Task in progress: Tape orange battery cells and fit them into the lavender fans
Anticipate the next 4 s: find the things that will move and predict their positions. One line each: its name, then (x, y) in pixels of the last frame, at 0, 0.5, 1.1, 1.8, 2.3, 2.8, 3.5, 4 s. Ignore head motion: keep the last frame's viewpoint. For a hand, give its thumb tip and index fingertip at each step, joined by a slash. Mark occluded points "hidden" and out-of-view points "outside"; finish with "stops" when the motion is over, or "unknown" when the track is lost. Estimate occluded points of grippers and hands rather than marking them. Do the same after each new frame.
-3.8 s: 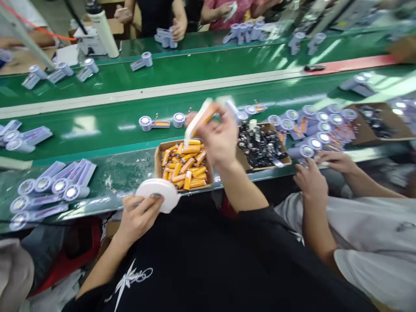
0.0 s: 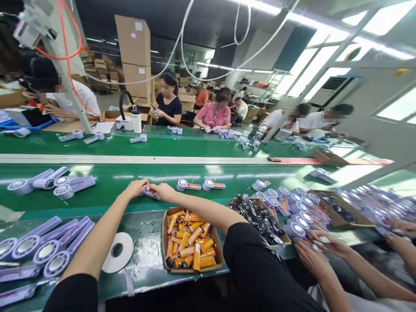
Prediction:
white tape roll: (117, 251) (117, 251) (110, 241) (144, 257) (163, 258) (165, 251) (130, 249) (130, 251)
lavender fan: (148, 191) (149, 191) (177, 196) stops
orange battery cell: (152, 190) (161, 200) (182, 224) stops
orange battery cell: hidden hidden hidden hidden (194, 248) (197, 241) (184, 260) outside
left hand: (147, 186)/(148, 188) (152, 184)/(153, 186) (112, 265)/(114, 252) (142, 291)/(150, 274) (156, 280)/(175, 267) (164, 272)/(182, 262) (156, 277)/(152, 257) outside
right hand: (152, 196)/(150, 189) (152, 200)/(153, 195) (225, 287)/(215, 277) (199, 259)/(188, 258) (190, 270)/(185, 245) (191, 257)/(188, 247) (181, 279)/(180, 258) outside

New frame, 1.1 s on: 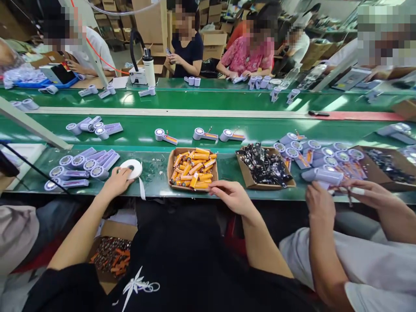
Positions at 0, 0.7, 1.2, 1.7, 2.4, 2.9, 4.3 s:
white tape roll: (131, 169) (154, 177) (168, 180) (170, 175) (144, 172) stops
lavender fan: (108, 131) (108, 131) (108, 131) (108, 131) (108, 131) (108, 131) (158, 137)
orange battery cell: hidden hidden (189, 168) (192, 162) (181, 177) (170, 206) (165, 131)
left hand: (134, 182)/(134, 175) (151, 192)/(156, 182) (161, 189)/(174, 180) (166, 183)/(179, 176) (160, 184)/(157, 172) (175, 199)/(179, 201) (162, 137)/(161, 140)
right hand: (209, 190)/(205, 188) (196, 181)/(187, 180) (184, 179)/(184, 168) (185, 171)/(185, 168) (178, 187)/(179, 177) (169, 211)/(167, 208) (165, 137)/(162, 131)

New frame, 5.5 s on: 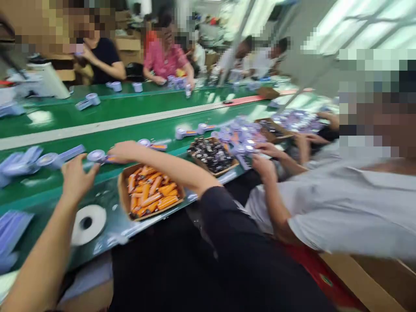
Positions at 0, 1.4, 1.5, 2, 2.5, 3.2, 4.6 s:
white tape roll: (86, 224) (104, 207) (107, 206) (114, 207) (119, 206) (116, 209) (119, 231)
lavender fan: (101, 157) (115, 161) stops
orange battery cell: (112, 159) (124, 160) stops
left hand: (96, 171)/(91, 164) (109, 221)/(108, 213) (109, 221)/(110, 213) (113, 221)/(117, 213) (114, 222)/(121, 211) (115, 220)/(120, 211) (117, 241)/(124, 226)
right hand: (112, 162)/(117, 165) (158, 172)/(163, 173) (158, 172)/(161, 173) (159, 175)/(159, 172) (144, 177)/(141, 172) (135, 178)/(135, 168) (176, 158)/(181, 152)

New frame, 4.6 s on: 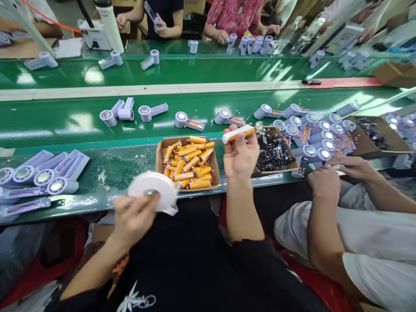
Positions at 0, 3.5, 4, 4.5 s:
white tape roll: (153, 192) hidden hidden (128, 171)
lavender fan: (152, 111) (192, 115) (207, 116) (207, 116)
orange battery cell: (240, 133) (198, 116) (214, 120) (214, 120)
left hand: (149, 199)/(157, 189) (189, 107)/(185, 111) unknown
right hand: (231, 138)/(236, 132) (191, 120)/(191, 123) (202, 156)/(193, 147) (181, 187)/(178, 174)

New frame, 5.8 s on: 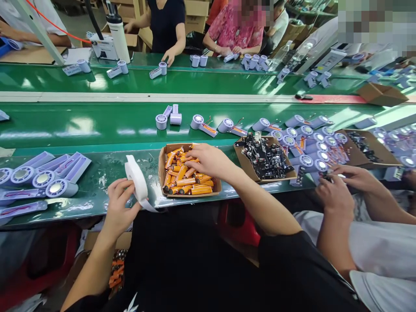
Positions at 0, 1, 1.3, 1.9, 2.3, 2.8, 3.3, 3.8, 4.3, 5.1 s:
white tape roll: (136, 179) (159, 184) (160, 185) (167, 187) (168, 184) (190, 212) (129, 166) (129, 166) (129, 166) (125, 172)
lavender fan: (163, 118) (163, 118) (163, 118) (163, 118) (163, 118) (163, 118) (163, 118) (174, 119) (172, 128) (180, 128)
orange battery cell: (190, 159) (194, 168) (205, 170) (192, 173) (189, 174) (198, 156) (247, 171) (258, 150) (179, 123) (189, 135)
left hand: (140, 195)/(141, 189) (151, 198)/(161, 190) (151, 199)/(163, 189) (155, 197)/(171, 192) (161, 195)/(173, 188) (179, 224)/(187, 219) (170, 139)/(170, 134) (173, 133)/(173, 130) (173, 127)/(173, 128) (175, 121)/(178, 120)
right hand: (183, 168)/(184, 165) (204, 171)/(199, 162) (192, 174)/(197, 165) (179, 182)/(183, 168) (184, 181)/(181, 161) (208, 152)/(221, 136) (242, 173)/(247, 165) (251, 157)/(261, 142) (179, 128)/(177, 121) (186, 130)/(183, 129)

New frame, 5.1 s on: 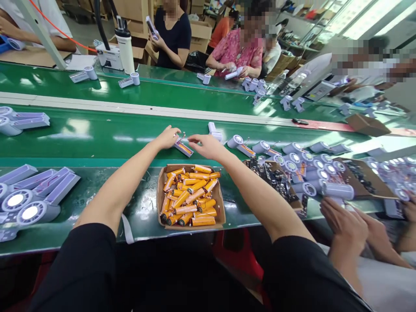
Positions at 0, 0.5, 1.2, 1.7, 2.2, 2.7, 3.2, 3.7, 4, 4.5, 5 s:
white tape roll: (117, 195) (114, 196) (118, 197) (118, 197) (118, 197) (131, 200) (135, 207) (149, 203) (151, 203) (153, 204) (159, 209)
lavender fan: (181, 145) (185, 152) stops
orange battery cell: hidden (207, 156) (155, 267) hidden hidden hidden hidden hidden hidden hidden hidden
orange battery cell: hidden hidden hidden hidden hidden hidden hidden (190, 182) (196, 182) (211, 176) (194, 201)
left hand: (176, 136)/(179, 135) (113, 214)/(116, 199) (104, 280)/(143, 234) outside (114, 249)/(115, 231) (125, 220)/(134, 209) (133, 225)/(141, 216) (139, 219)/(154, 211) (142, 219)/(155, 212) (141, 222)/(157, 213) (148, 223)/(164, 216)
right hand: (188, 148)/(185, 145) (203, 153)/(198, 148) (159, 273)/(147, 246) outside (159, 276)/(155, 269) (167, 265)/(165, 236) (180, 200)/(173, 197) (191, 190)/(186, 175) (194, 186)/(195, 176) (206, 179)/(214, 169) (196, 205)/(203, 204)

